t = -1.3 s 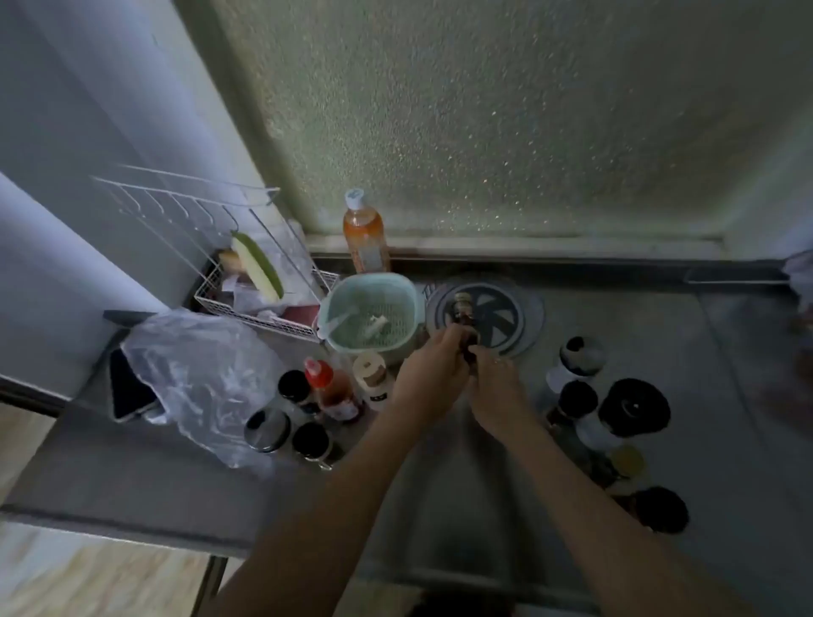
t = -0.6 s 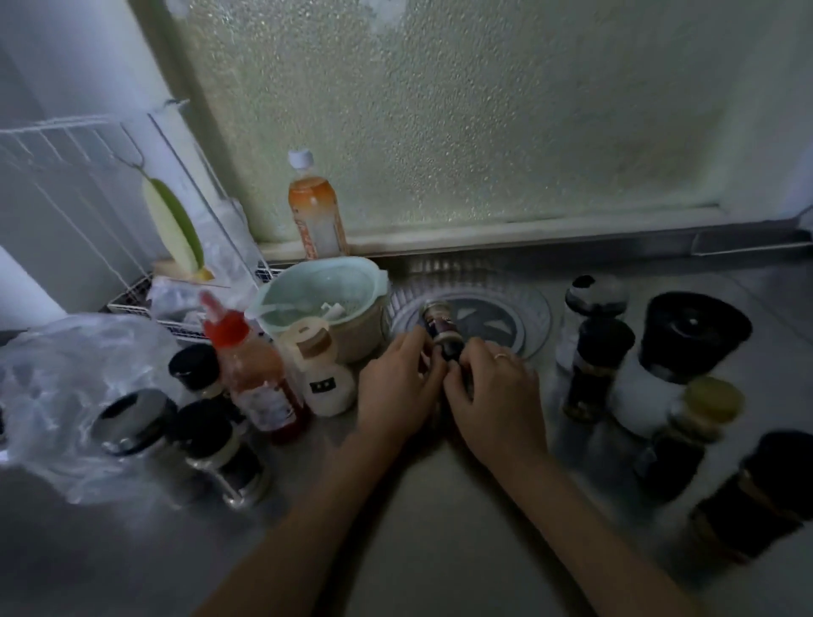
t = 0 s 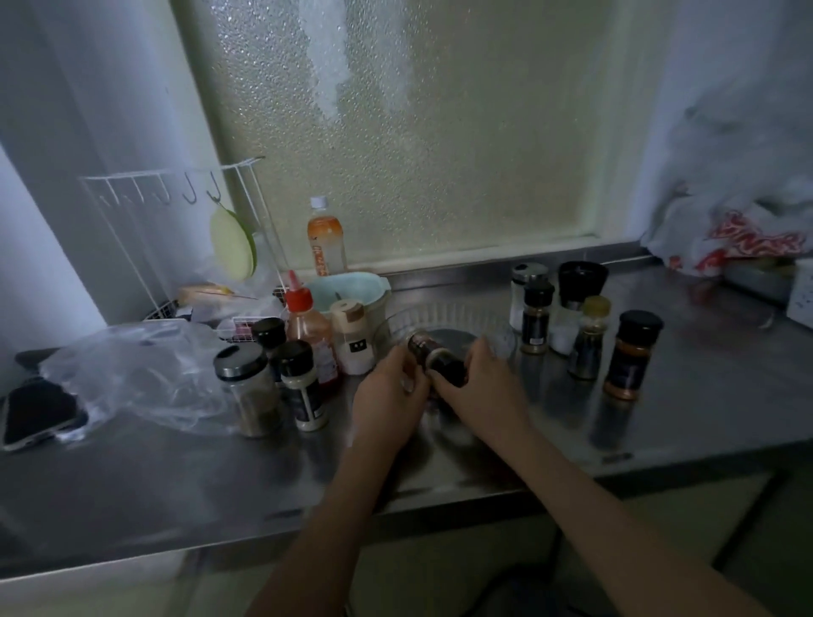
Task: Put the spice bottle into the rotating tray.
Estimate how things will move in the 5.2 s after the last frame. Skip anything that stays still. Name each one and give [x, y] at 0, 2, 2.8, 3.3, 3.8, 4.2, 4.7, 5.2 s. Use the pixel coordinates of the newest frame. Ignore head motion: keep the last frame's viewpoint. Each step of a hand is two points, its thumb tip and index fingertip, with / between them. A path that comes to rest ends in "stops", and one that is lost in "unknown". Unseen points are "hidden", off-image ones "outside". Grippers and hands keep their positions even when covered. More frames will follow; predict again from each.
clear round rotating tray: [445, 346] [445, 346] [445, 346] [461, 359] [446, 351] stops
black-capped pale spice bottle: [437, 357] [416, 284] stops
black-capped red spice bottle: [631, 355] [615, 334] [493, 327] [458, 340] [425, 341] stops
steel-lidded jar of brown spice: [249, 389] [247, 370] [351, 338] [407, 321] [406, 278] stops
red-capped sauce squeeze bottle: [311, 338] [311, 338] [311, 338] [311, 338] [311, 338] [309, 332] [342, 313] [388, 306]
yellow-capped spice bottle: [588, 338] [588, 338] [588, 338] [588, 338] [585, 329] [551, 315] [468, 338] [452, 340]
left hand: [423, 369]/[416, 369] [326, 356]/[284, 340] unknown
right hand: [430, 369]/[466, 362] [588, 331]/[667, 320] [480, 336]/[514, 303] [475, 347]/[479, 327] [563, 337]/[619, 334] [526, 319]/[552, 309] [471, 341]/[476, 338] [463, 350]/[464, 350]

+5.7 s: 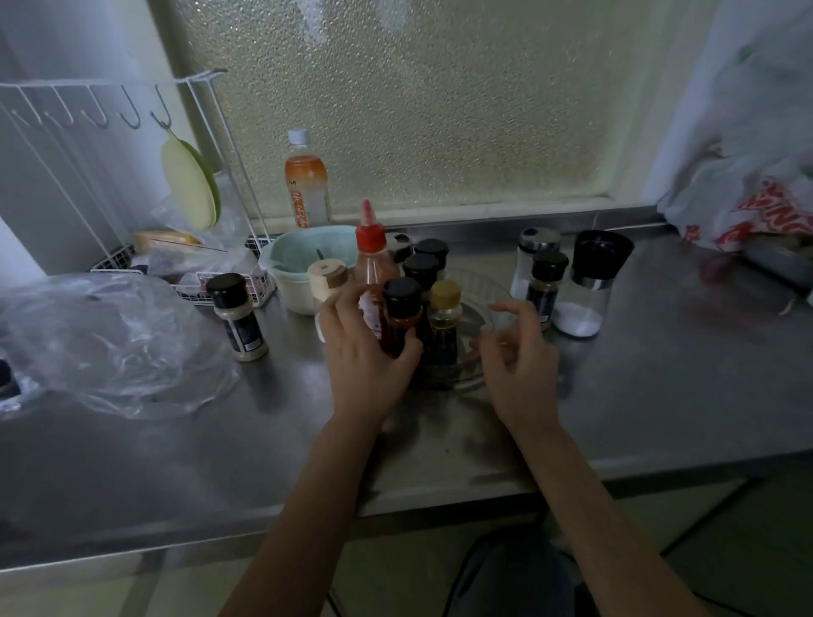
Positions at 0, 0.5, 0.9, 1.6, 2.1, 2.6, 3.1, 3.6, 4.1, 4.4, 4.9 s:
black-capped brown spice bottle: [544, 285] [544, 283] [528, 276] [452, 285] [427, 263] stops
black-capped red spice bottle: [401, 315] [390, 303] [400, 303] [389, 297] [374, 244] stops
red-capped sauce squeeze bottle: [375, 282] [414, 224] stops
beige-capped salt dispenser: [330, 290] [330, 290] [330, 290] [330, 290] [333, 297] [308, 277] [337, 283] [369, 290] [403, 308] [397, 308] [401, 319]
yellow-capped spice bottle: [443, 324] [443, 324] [443, 317] [376, 251] stops
black-topped glass salt grinder: [589, 284] [589, 284] [589, 284] [589, 284] [589, 276] [566, 249] [490, 277] [459, 308] stops
steel-lidded jar of white seasoning: [531, 260] [531, 260] [531, 260] [531, 260] [531, 260] [531, 260] [531, 260] [531, 260] [527, 262] [555, 260] [497, 291]
left hand: [409, 333]/[368, 291] [395, 338]/[379, 330] [443, 341]/[405, 335] [399, 320]/[392, 333] [364, 306]/[319, 286] [337, 281]/[310, 278] [368, 294]/[331, 278] [395, 304]/[354, 284] [423, 320]/[396, 300] [403, 311]/[386, 297] [281, 313]/[215, 308]
right hand: [483, 322]/[487, 310] [522, 298]/[565, 278] [519, 286]/[545, 291] [444, 307]/[452, 300] [557, 284]/[607, 270] [537, 266]/[583, 246] [478, 282]/[489, 280] [522, 276]/[576, 253] [512, 274]/[541, 258] [534, 273]/[572, 264] [480, 307]/[503, 283]

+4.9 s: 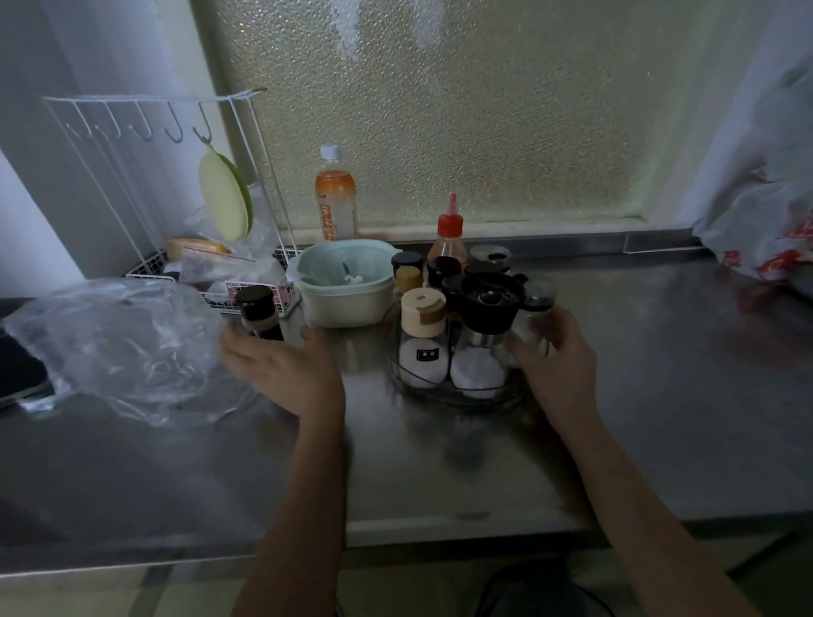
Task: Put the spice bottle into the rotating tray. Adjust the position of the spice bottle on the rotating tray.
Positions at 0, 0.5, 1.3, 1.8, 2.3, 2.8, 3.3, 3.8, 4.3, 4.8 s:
black-capped pale spice bottle: [262, 321] [286, 305] [414, 294] [417, 309] [445, 326] [425, 339] [455, 346] stops
black-capped red spice bottle: [406, 262] [406, 262] [406, 262] [406, 262] [396, 305] stops
red-capped sauce squeeze bottle: [447, 246] [447, 246] [447, 246] [447, 246] [447, 246] [447, 246] [447, 246] [402, 271] [401, 285] [319, 266]
beige-capped salt dispenser: [423, 337] [423, 337] [423, 337] [423, 337] [423, 337] [423, 337] [423, 337] [423, 337] [507, 330] [450, 197]
steel-lidded jar of white seasoning: [530, 318] [531, 327] [531, 321] [533, 315] [498, 262] stops
left hand: [306, 327]/[242, 320] [305, 322]/[282, 327] [415, 329]/[403, 313] [395, 342]/[389, 317] [452, 369]/[427, 345] [450, 373]/[425, 319] [365, 296]/[373, 309] [395, 281]/[406, 284] [423, 316]/[409, 284] [356, 269]/[324, 264]
right hand: [507, 331]/[532, 306] [530, 328]/[554, 303] [520, 338]/[543, 312] [529, 338]/[550, 302] [506, 343]/[536, 301] [501, 347]/[535, 304] [510, 345]/[538, 307] [530, 335]/[547, 302] [493, 328]/[515, 291] [449, 183]/[491, 155]

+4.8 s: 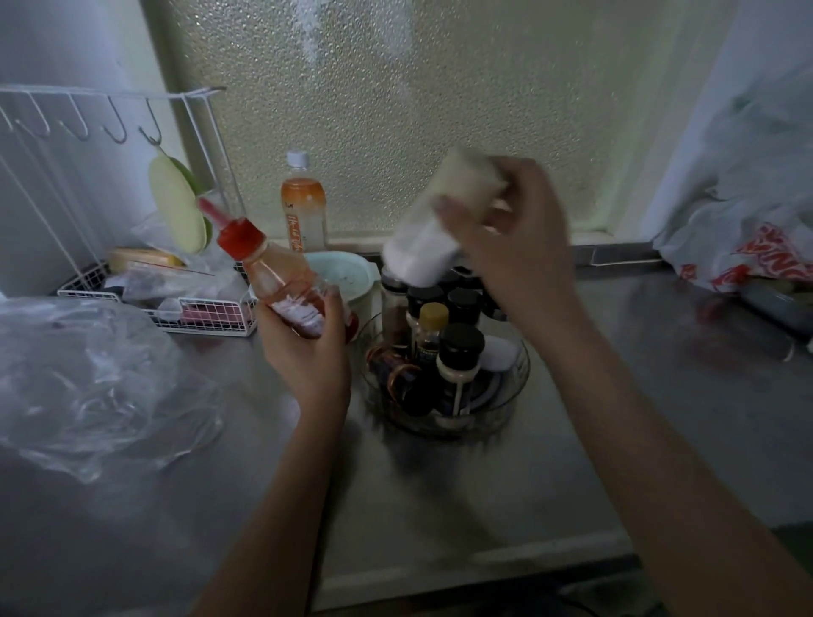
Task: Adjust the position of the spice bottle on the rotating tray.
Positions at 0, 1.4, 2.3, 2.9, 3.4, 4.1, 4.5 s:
black-capped red spice bottle: [399, 378] [399, 378] [383, 385] [376, 292] [383, 308] stops
red-capped sauce squeeze bottle: [290, 290] [326, 296] [301, 297] [304, 300] [317, 301] [305, 315] [294, 300]
beige-capped salt dispenser: [442, 219] [373, 274] [335, 295] [329, 297] [338, 299] [365, 309] [397, 280]
left hand: [330, 289]/[293, 283] [335, 282]/[356, 286] [291, 279]/[340, 276] [300, 286]/[344, 279] [313, 289]/[353, 283] [286, 313]/[347, 291] [289, 286]/[337, 279]
right hand: [434, 199]/[478, 171] [365, 251]/[391, 223] [386, 385]/[367, 345] [380, 270]/[365, 257] [425, 241]/[408, 241] [371, 293]/[405, 264] [384, 257]/[419, 241]

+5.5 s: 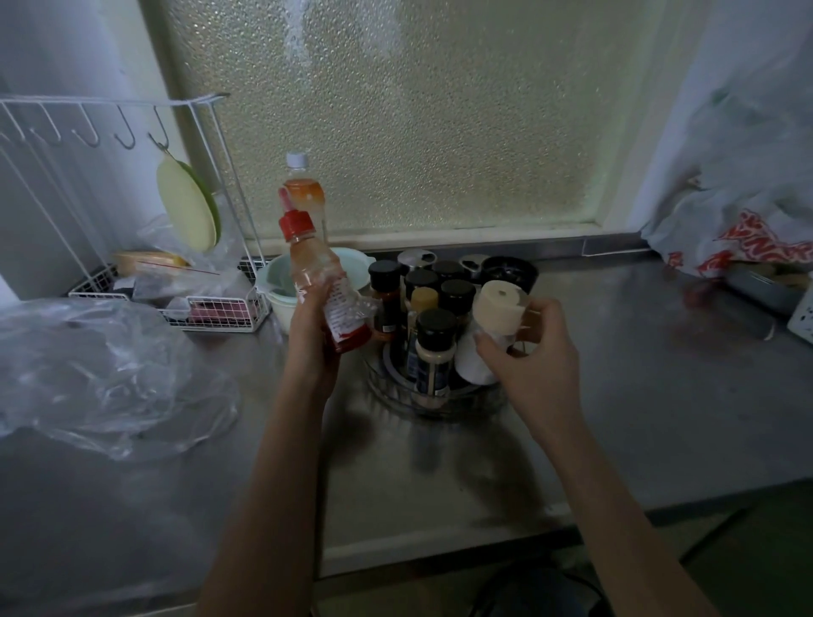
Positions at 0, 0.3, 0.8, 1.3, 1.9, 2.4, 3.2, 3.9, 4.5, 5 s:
red-capped sauce squeeze bottle: [327, 284] [337, 282] [377, 269] [390, 278] [348, 291] [316, 294] [448, 396] [401, 383] [382, 379] [400, 377]
beige-capped salt dispenser: [489, 333] [507, 278] [505, 267] [439, 203] [377, 222] [374, 241] [481, 258] [480, 299] [417, 337] [417, 337]
left hand: [337, 280]/[349, 274] [335, 272]/[362, 279] [389, 268]/[402, 276] [409, 286]/[411, 275] [366, 288]/[365, 276] [325, 281]/[339, 280] [458, 393]/[464, 390] [417, 383]/[405, 369] [407, 368]/[391, 354] [424, 373]/[411, 353]
right hand: [475, 333]/[510, 302] [497, 262]/[539, 226] [501, 253]/[532, 222] [426, 189]/[456, 156] [366, 213]/[382, 168] [363, 220]/[377, 186] [481, 220]/[505, 211] [442, 272]/[464, 227] [474, 315]/[496, 297] [445, 395]/[443, 391]

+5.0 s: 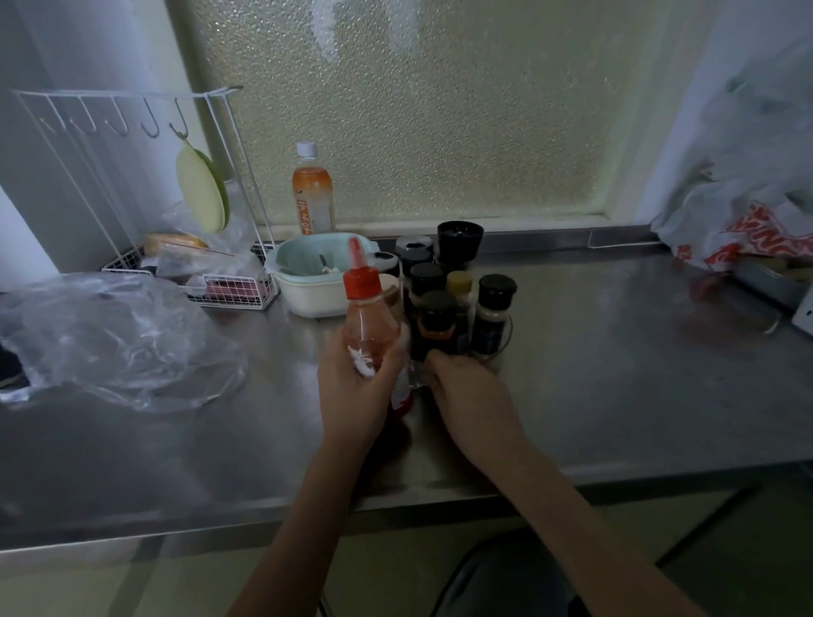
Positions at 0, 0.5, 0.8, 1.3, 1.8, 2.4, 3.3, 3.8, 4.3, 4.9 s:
black-capped pale spice bottle: [490, 315] [490, 315] [490, 315] [490, 315] [490, 315] [490, 315] [460, 312] [463, 291] stops
black-capped red spice bottle: [436, 327] [435, 334] [434, 339] [424, 325] [414, 316] [411, 314] [412, 306] [412, 306] [408, 323] [410, 319]
red-capped sauce squeeze bottle: [376, 341] [438, 345] [635, 299] [506, 269] [496, 276] stops
yellow-capped spice bottle: [459, 300] [459, 300] [459, 300] [459, 300] [459, 300] [471, 268] [430, 333] [466, 336] [440, 319] [441, 325]
left hand: [403, 342]/[391, 323] [464, 369]/[418, 343] [463, 367]/[420, 339] [435, 346]/[408, 346] [415, 344]/[410, 371] [421, 344]/[411, 354] [442, 347]/[426, 347] [466, 373]/[451, 353] [421, 359]/[400, 354] [406, 347]/[401, 354]
right hand: [429, 367]/[428, 365] [417, 386]/[434, 335] [602, 291]/[618, 282] [495, 285]/[498, 268] [499, 332]/[520, 311] [458, 249]/[464, 232] [466, 337]/[482, 333] [442, 346]/[447, 332] [433, 343]/[456, 321] [440, 356]/[455, 330]

